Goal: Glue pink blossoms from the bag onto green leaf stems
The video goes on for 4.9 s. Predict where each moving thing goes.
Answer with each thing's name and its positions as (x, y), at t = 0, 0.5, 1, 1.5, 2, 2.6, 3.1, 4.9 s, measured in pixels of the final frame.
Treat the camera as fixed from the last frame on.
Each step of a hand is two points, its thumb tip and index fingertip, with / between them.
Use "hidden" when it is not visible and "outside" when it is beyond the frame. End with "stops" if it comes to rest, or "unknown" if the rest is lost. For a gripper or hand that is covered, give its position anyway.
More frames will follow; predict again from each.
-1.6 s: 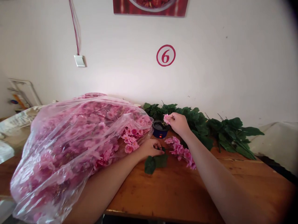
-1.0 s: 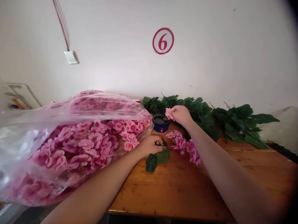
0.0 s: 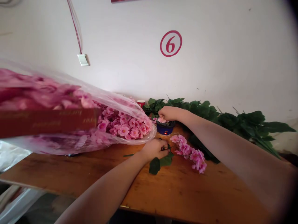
pink blossom sprig: (162, 119) (160, 117) (170, 118) (167, 121) (167, 123) (178, 137) (178, 138) (174, 140)
left hand: (169, 152)/(166, 151) (169, 152)/(166, 151) (168, 150)/(164, 150) (169, 151)/(164, 151) (168, 149)/(162, 149) (163, 147)/(159, 146) (163, 147)/(159, 146) (168, 151)/(160, 148)
right hand: (165, 118)/(164, 120) (162, 117)/(163, 118) (171, 117)/(172, 118) (171, 120)/(170, 123) (169, 123)/(171, 124) (180, 138)/(183, 139) (178, 137)/(182, 140) (179, 148)/(170, 143)

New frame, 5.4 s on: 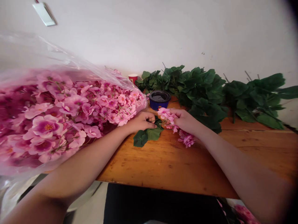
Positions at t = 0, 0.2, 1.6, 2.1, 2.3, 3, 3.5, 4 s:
right hand: (167, 123)/(162, 119) (167, 122)/(162, 118) (166, 120)/(165, 119) (165, 118)/(162, 117) (165, 119)/(162, 116) (165, 129)/(159, 116) (164, 128)/(160, 122) (166, 128)/(167, 128)

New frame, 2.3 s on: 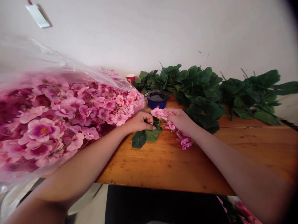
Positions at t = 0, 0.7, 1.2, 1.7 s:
pink blossom sprig: (159, 113) (164, 116) stops
right hand: (164, 119)/(160, 116) (164, 128)/(158, 116) (162, 127)/(158, 122) (164, 128)/(165, 128)

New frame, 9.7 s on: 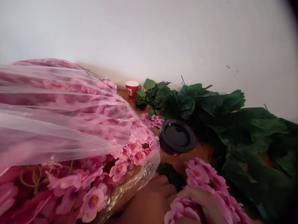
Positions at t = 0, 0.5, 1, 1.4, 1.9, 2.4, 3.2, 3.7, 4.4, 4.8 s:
pink blossom sprig: hidden hidden (177, 219) outside outside (253, 191) (228, 223) outside (263, 215) (263, 202)
green leaf stem: (170, 175) (171, 192) (172, 217) outside outside outside outside outside outside outside

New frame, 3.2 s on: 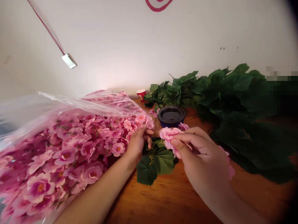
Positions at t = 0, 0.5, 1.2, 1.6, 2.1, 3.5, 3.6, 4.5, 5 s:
pink blossom sprig: (170, 137) (178, 136) (186, 128) (193, 125) hidden (169, 110) (169, 110) (167, 109) (170, 98)
green leaf stem: (161, 166) (158, 162) (160, 168) (160, 169) (167, 172) (166, 166) (166, 166) (166, 163) (166, 162)
right hand: (175, 139)/(170, 140) (182, 133)/(179, 135) (190, 127)/(191, 128) (198, 122)/(197, 120) unknown

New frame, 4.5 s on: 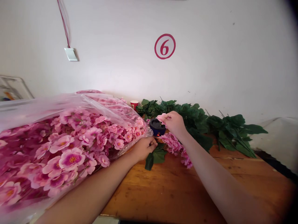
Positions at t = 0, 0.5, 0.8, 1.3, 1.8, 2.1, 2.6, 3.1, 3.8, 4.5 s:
pink blossom sprig: (162, 118) (168, 112) (168, 129) (169, 136) (169, 137) (169, 137) (168, 136) (171, 141) stops
right hand: (161, 117)/(163, 121) (168, 111)/(168, 112) (171, 128)/(172, 128) (170, 133)/(170, 134) (170, 133)/(170, 134) (170, 133)/(170, 134) (170, 132)/(170, 132) (165, 143)/(164, 141) (163, 142)/(163, 144) (164, 144)/(164, 146)

